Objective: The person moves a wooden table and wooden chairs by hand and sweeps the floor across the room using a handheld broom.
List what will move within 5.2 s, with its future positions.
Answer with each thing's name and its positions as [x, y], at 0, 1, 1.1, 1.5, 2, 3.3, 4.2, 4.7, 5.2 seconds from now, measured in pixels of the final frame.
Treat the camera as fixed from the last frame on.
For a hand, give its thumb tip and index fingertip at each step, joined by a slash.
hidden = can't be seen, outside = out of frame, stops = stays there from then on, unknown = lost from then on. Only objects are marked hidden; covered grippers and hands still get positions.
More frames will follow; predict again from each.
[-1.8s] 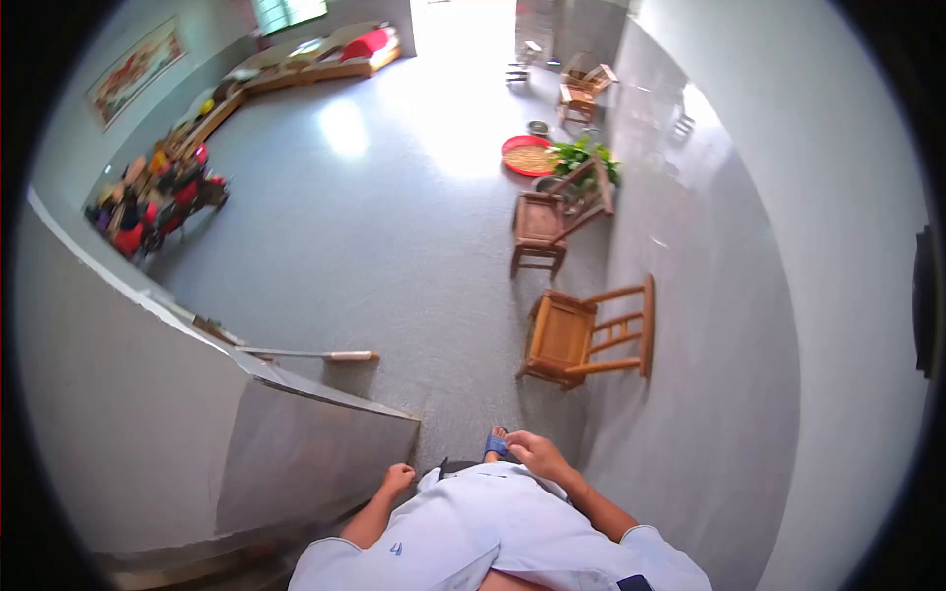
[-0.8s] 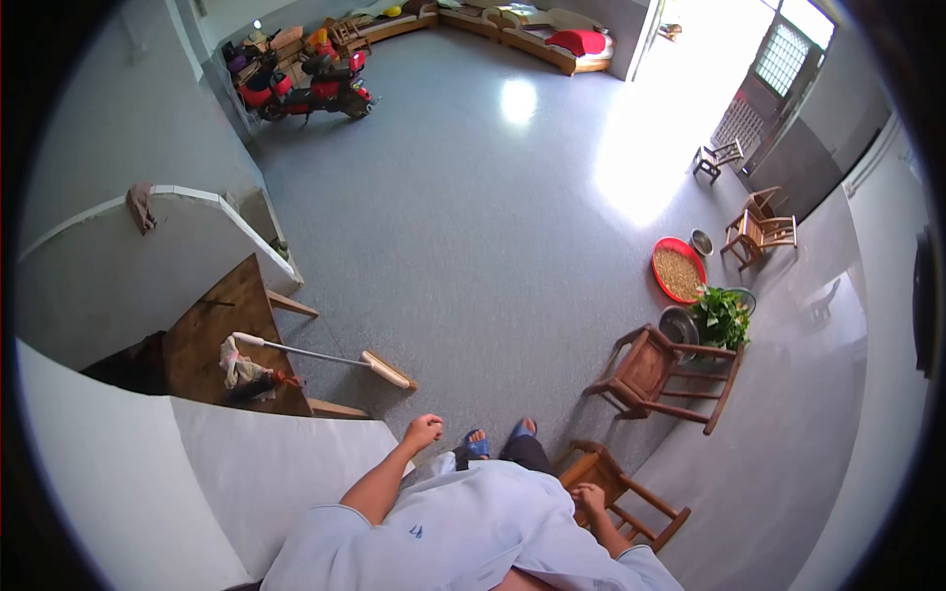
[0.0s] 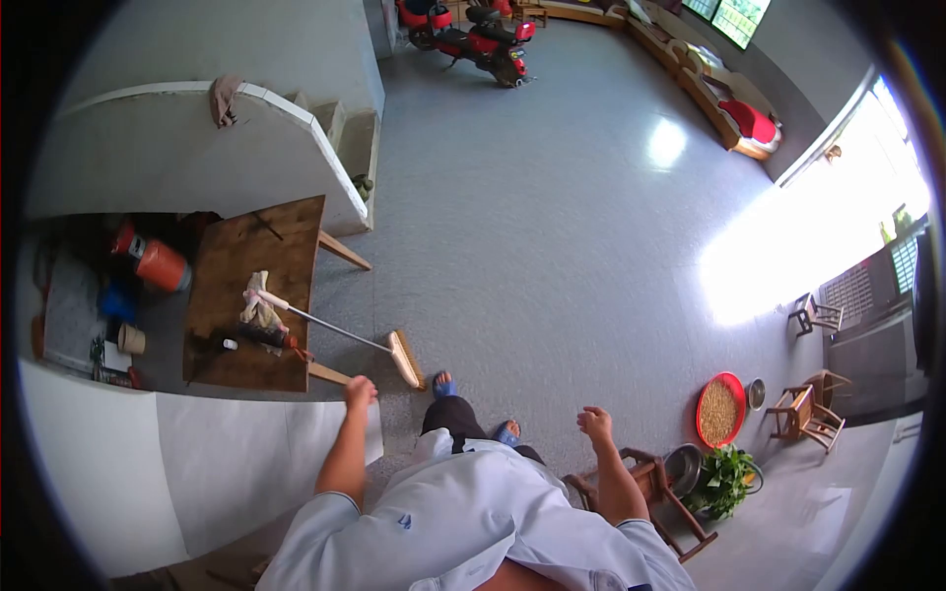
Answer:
broom with metal handle: [346, 332] [348, 335] [349, 331] [420, 289] [428, 268] [456, 274] [389, 311] [445, 244] [455, 204]
left hand: [369, 382]/[369, 380] [298, 308]/[290, 324] [298, 304]/[291, 316] [438, 290]/[438, 285] [460, 277]/[460, 274] [382, 350]/[382, 351] [382, 393]/[384, 395] [386, 362]/[385, 365] [389, 324]/[391, 327]
right hand: [588, 414]/[584, 409] [494, 340]/[493, 338] [495, 334]/[494, 332] [452, 236]/[444, 246] [452, 248]/[451, 255] [470, 273]/[476, 270] [406, 288]/[404, 294] [438, 231]/[440, 230] [440, 168]/[438, 170]

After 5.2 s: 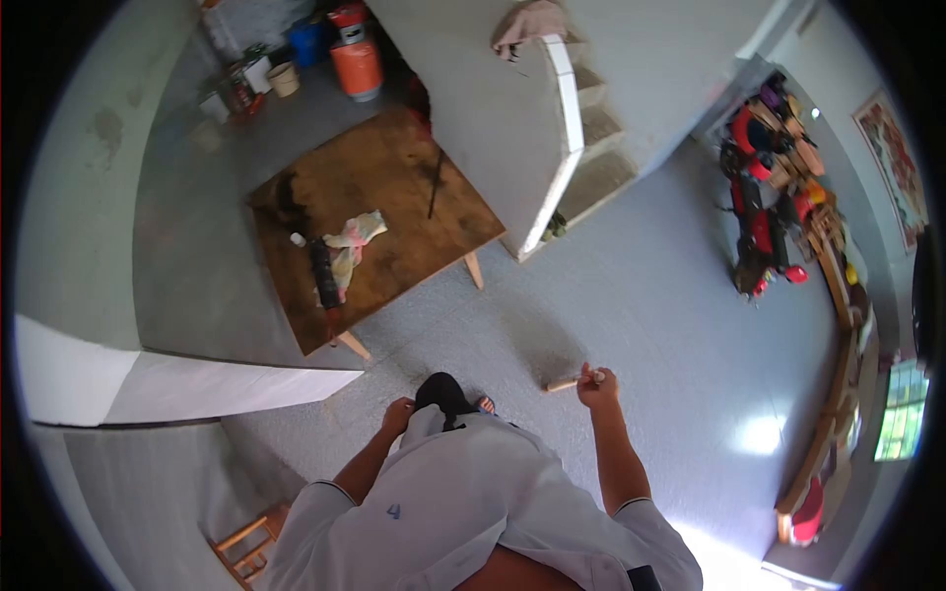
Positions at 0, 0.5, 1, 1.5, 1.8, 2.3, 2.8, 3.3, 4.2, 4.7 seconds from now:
broom with metal handle: [573, 383] [580, 317] [584, 270] [571, 231] [578, 226] [573, 246] [519, 281] [438, 326] [387, 502] [361, 535]
square wooden table: [372, 219] [372, 219] [372, 219] [372, 219] [372, 219] [372, 219] [372, 219] [372, 219] [363, 221] [388, 242]
left hand: [413, 405]/[412, 404] [412, 378]/[412, 378] [406, 364]/[401, 366] [430, 358]/[429, 359] [442, 354]/[439, 354] [447, 322]/[443, 324] [463, 315]/[461, 309] [454, 356]/[437, 339] [355, 513]/[368, 518] [324, 533]/[336, 538]
right hand: [597, 367]/[594, 367] [606, 283]/[609, 278] [592, 223]/[599, 225] [568, 183]/[575, 183] [574, 179]/[580, 179] [549, 214]/[557, 215] [497, 256]/[509, 257] [419, 355]/[427, 349] [408, 272]/[400, 273] [444, 303]/[437, 302]

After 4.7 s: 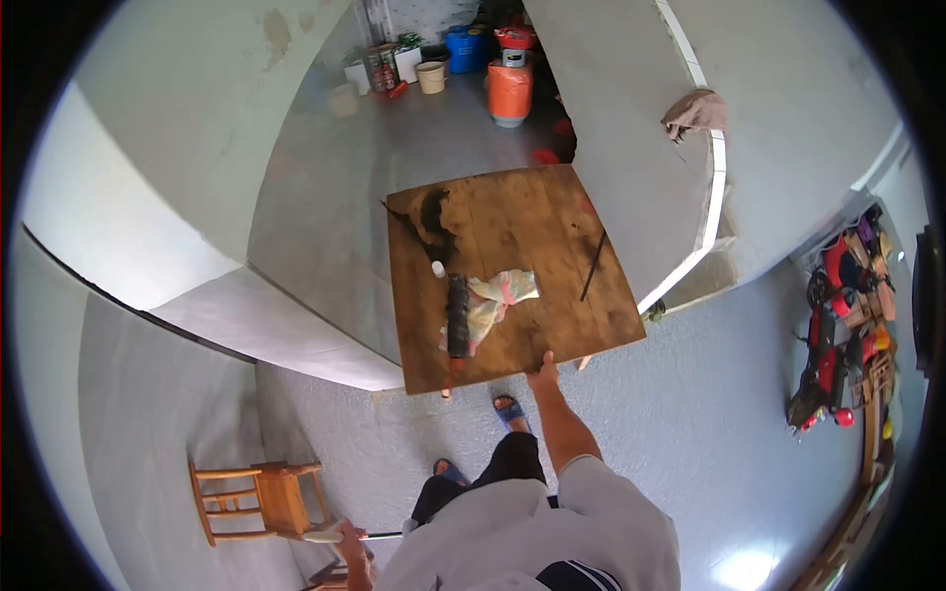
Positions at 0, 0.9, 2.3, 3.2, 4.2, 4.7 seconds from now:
broom with metal handle: [380, 536] [376, 570] [493, 544] [433, 530] [447, 522] [493, 541]
square wooden table: [508, 273] [565, 401] [626, 470] [606, 469] [644, 464] [678, 452]
left hand: [342, 521]/[352, 531] [365, 570]/[364, 578] [478, 546]/[473, 545] [399, 528]/[399, 526] [422, 518]/[421, 516] [479, 545]/[476, 545]
right hand: [550, 351]/[543, 347] [653, 496]/[646, 487] outside [606, 565]/[609, 558] [619, 537]/[619, 536] [683, 526]/[681, 522]

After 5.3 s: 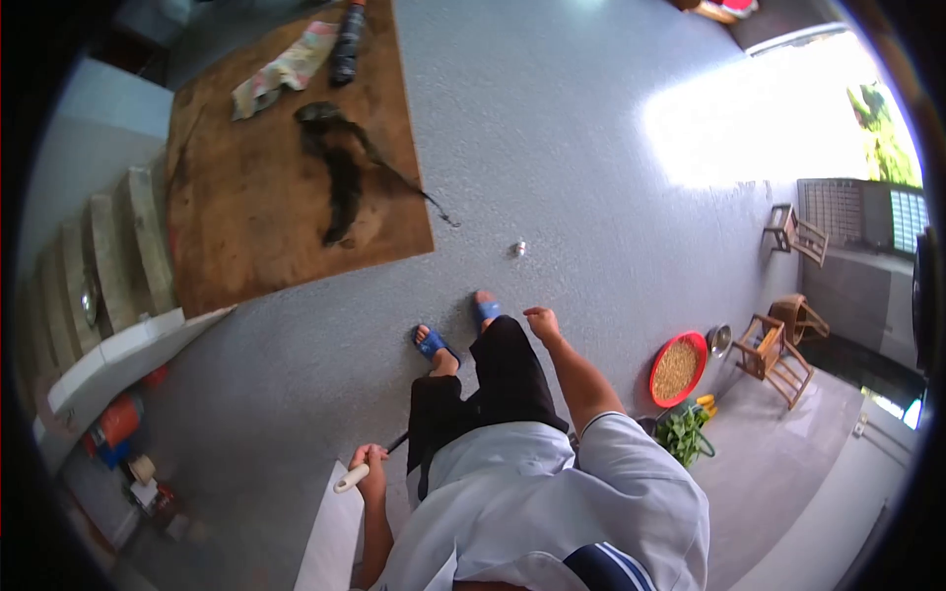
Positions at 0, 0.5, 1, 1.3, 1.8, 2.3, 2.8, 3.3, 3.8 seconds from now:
broom with metal handle: [393, 445] [387, 415] [374, 412] [357, 438] [298, 464] [238, 417] [170, 444] [151, 479] [130, 448]
small white bottle: [519, 248] [519, 248] [512, 252] [502, 254] [283, 296] [215, 202] [131, 256] hidden hidden
left hand: [374, 449]/[378, 452] [339, 432]/[342, 433] [324, 438]/[329, 440] [324, 450]/[333, 453] [299, 482]/[306, 483] [234, 462]/[242, 461] [167, 442]/[171, 442] [145, 480]/[133, 473] [207, 475]/[211, 475]
right hand: [530, 313]/[525, 311] [517, 264]/[518, 253] [506, 259]/[507, 257] [506, 262]/[515, 250] [317, 283]/[313, 264] [254, 204]/[247, 184] [172, 397]/[187, 408] [160, 464]/[162, 471] [132, 446]/[130, 445]

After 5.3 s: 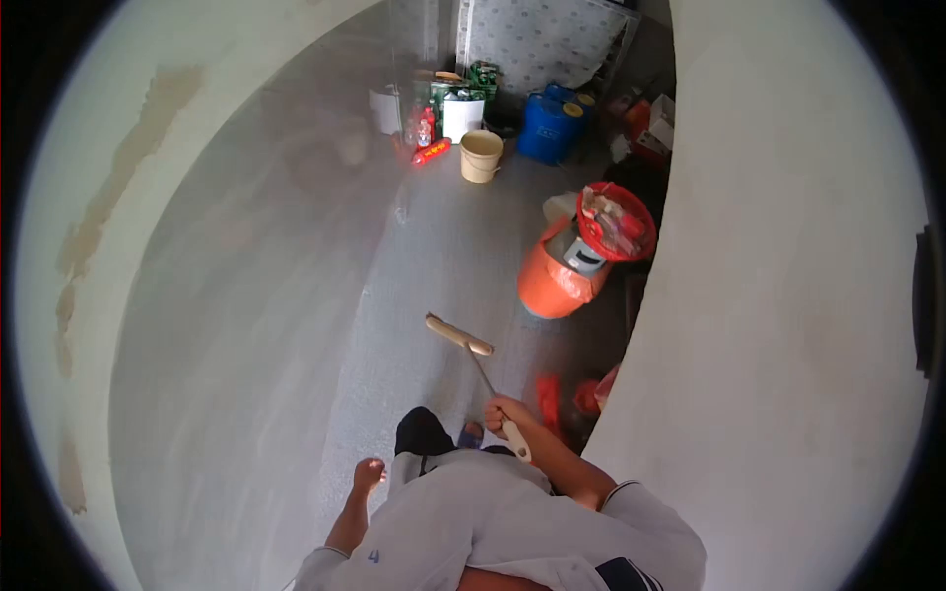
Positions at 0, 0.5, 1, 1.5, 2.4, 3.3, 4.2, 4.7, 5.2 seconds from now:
broom with metal handle: [480, 369] [473, 244] [474, 167] [465, 146] [476, 183] [481, 190] [488, 172] [492, 130] [461, 114]
clear plastic cup: [401, 216] [401, 216] [401, 216] [401, 216] [394, 217] [401, 233] [500, 111] [504, 124] [504, 124]
left hand: [382, 471]/[384, 473] [372, 343]/[371, 348] [406, 207]/[408, 210] [403, 196]/[404, 201] [404, 210]/[398, 207] [406, 220]/[405, 219] [496, 93]/[493, 92] [400, 224]/[394, 230] [436, 217]/[435, 221]
right hand: [486, 413]/[495, 417] [475, 267]/[480, 268] [472, 180]/[470, 179] [474, 154]/[476, 156] [494, 171]/[495, 177] [498, 184]/[498, 185] [501, 182]/[505, 190] [512, 139]/[512, 144] [473, 120]/[478, 120]

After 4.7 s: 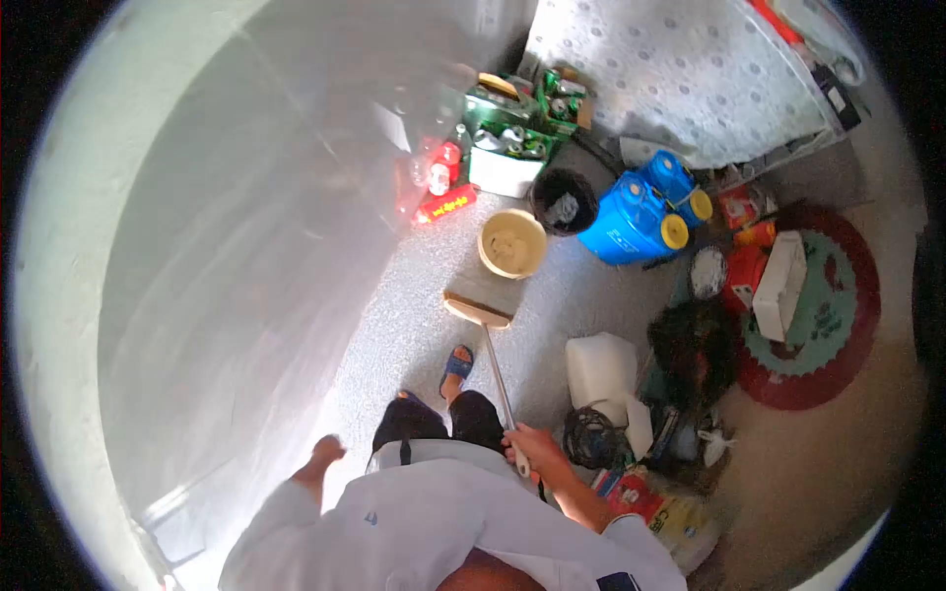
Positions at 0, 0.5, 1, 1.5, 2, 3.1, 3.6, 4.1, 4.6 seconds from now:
broom with metal handle: [495, 366] [437, 355] [419, 288] [361, 405] [388, 347] [344, 408] [366, 363] [319, 509] [323, 513]
left hand: [344, 449]/[339, 446] [378, 488]/[378, 485] [399, 502]/[400, 501] [435, 515]/[436, 512] [424, 481]/[423, 478] [448, 488]/[446, 484] [442, 501]/[440, 498] unknown
right hand: [508, 432]/[509, 429] [454, 379]/[462, 386] [410, 316]/[408, 317] [376, 434]/[375, 434] [403, 353]/[407, 357] [368, 398]/[371, 405] [370, 394]/[368, 393] [333, 500]/[334, 502] [331, 512]/[328, 513]

